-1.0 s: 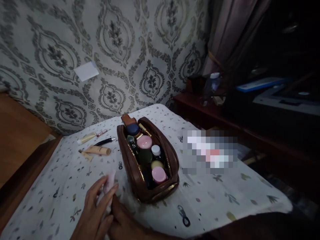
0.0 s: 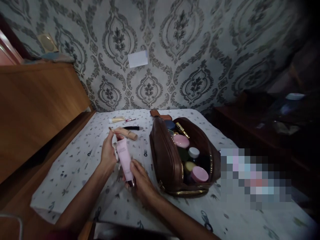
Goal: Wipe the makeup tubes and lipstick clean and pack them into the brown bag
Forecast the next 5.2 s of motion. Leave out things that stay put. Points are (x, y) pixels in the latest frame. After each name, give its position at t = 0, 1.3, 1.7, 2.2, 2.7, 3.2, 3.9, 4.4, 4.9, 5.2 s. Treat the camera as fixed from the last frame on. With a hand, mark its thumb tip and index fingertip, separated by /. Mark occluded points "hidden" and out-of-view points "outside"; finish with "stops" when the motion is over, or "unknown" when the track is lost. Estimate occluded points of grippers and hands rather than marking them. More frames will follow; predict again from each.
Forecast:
pink makeup tube: (125, 160) (127, 166) (127, 166) (130, 160) (126, 164) (116, 160) (113, 156) (119, 158) (124, 159) (131, 158)
white wipe: (115, 152) (122, 151) (123, 150) (125, 149) (111, 171) (103, 165) (117, 181) (111, 163) (127, 142) hidden
left hand: (113, 129)/(118, 134) (118, 140)/(120, 139) (124, 144)/(124, 143) (128, 149)/(130, 148) (121, 176)/(119, 165) (104, 150)/(105, 151) (121, 158)/(120, 157) (109, 137)/(110, 140) (133, 144)/(129, 140) (130, 161)/(131, 153)
right hand: (129, 161)/(125, 165) (124, 161)/(121, 164) (126, 159)/(121, 161) (128, 161)/(128, 153) (134, 155)/(133, 156) (121, 168)/(127, 166) (122, 171)/(125, 174) (128, 181)/(130, 169) (115, 160)/(120, 160) (127, 163)/(131, 151)

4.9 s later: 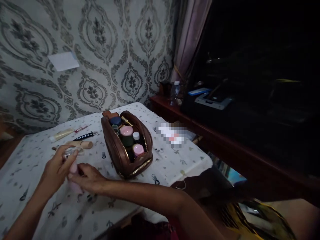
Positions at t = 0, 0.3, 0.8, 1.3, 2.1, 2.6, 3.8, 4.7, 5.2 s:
pink makeup tube: (74, 172) (86, 167) (77, 178) (75, 179) (75, 181) (70, 181) (62, 189) (61, 194) (63, 195)
left hand: (77, 152)/(74, 150) (84, 171)/(85, 162) (67, 174)/(72, 166) (63, 179)/(68, 175) (62, 182)/(67, 176) (57, 183)/(61, 178) (76, 184)/(78, 182) (76, 188)/(78, 181) (47, 198)/(50, 196)
right hand: (61, 179)/(70, 176) (83, 175)/(85, 160) (88, 177)/(84, 170) (85, 178)/(85, 175) (86, 181)/(84, 178) (80, 188)/(83, 179) (81, 189)/(82, 182) (81, 191)/(81, 184) (75, 195)/(82, 185)

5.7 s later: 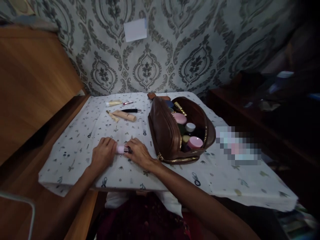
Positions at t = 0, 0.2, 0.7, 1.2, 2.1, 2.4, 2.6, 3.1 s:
pink makeup tube: (119, 149) (113, 149) (120, 151) (124, 148) (114, 148) (111, 150) (119, 151) (113, 154)
left hand: (116, 144)/(114, 147) (105, 143)/(103, 146) (118, 152)/(120, 147) (123, 151)/(126, 145) (102, 145)/(104, 145) (119, 151)/(120, 151) (114, 152)/(116, 152) (106, 149)/(107, 147)

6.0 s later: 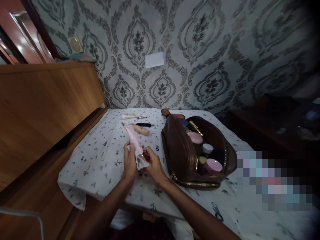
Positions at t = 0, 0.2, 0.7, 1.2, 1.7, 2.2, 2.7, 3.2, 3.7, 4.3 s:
pink makeup tube: (134, 140) (132, 141) (142, 140) (148, 145) (298, 137) (227, 129) (189, 137) (193, 134) stops
white wipe: hidden (138, 162) (139, 163) (133, 150) (184, 150) (186, 158) (186, 158) (189, 157) (146, 132) hidden
right hand: (139, 157)/(139, 154) (141, 159)/(139, 155) (138, 156)/(137, 155) (146, 159)/(152, 149) outside (235, 127)/(236, 136) (194, 137)/(194, 142) (196, 132)/(197, 142) (198, 132)/(208, 149) (149, 164)/(151, 173)

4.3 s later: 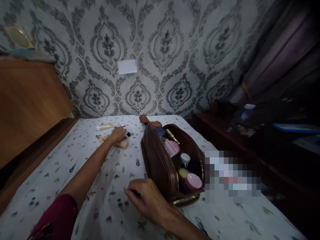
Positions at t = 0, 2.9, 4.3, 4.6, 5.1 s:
white wipe: hidden (121, 166) (115, 172) (114, 174) (98, 180)
black makeup tube: (127, 134) (121, 162) (115, 176) (113, 178) (111, 177)
left hand: (129, 132)/(128, 130) (121, 163)/(121, 155) (115, 179)/(115, 172) (113, 177)/(112, 176) (108, 182)/(98, 184)
right hand: (128, 192)/(131, 204) (121, 179)/(120, 176) (120, 179)/(125, 179) (121, 181)/(123, 181) (123, 171)/(124, 176)

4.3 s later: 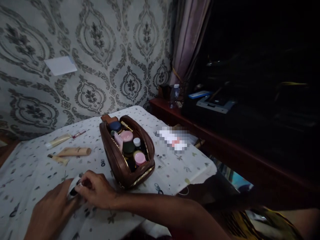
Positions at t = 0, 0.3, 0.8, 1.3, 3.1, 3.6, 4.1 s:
white wipe: (74, 185) (74, 187) (50, 205) (27, 203) (77, 191) (25, 188) (77, 192)
black makeup tube: (75, 189) (71, 193) (65, 194) (52, 201) (52, 181) (53, 200) (59, 183)
left hand: (76, 192)/(76, 185) (72, 192)/(72, 191) (64, 200)/(52, 209) (4, 189)/(18, 200) (76, 179)/(75, 184) (11, 177)/(17, 181) (73, 178)/(72, 177)
right hand: (74, 190)/(81, 187) (74, 192)/(78, 191) (73, 181)/(80, 185) (66, 194)/(78, 195) (64, 199)/(73, 198) (65, 217)/(75, 210) (78, 204)/(77, 200)

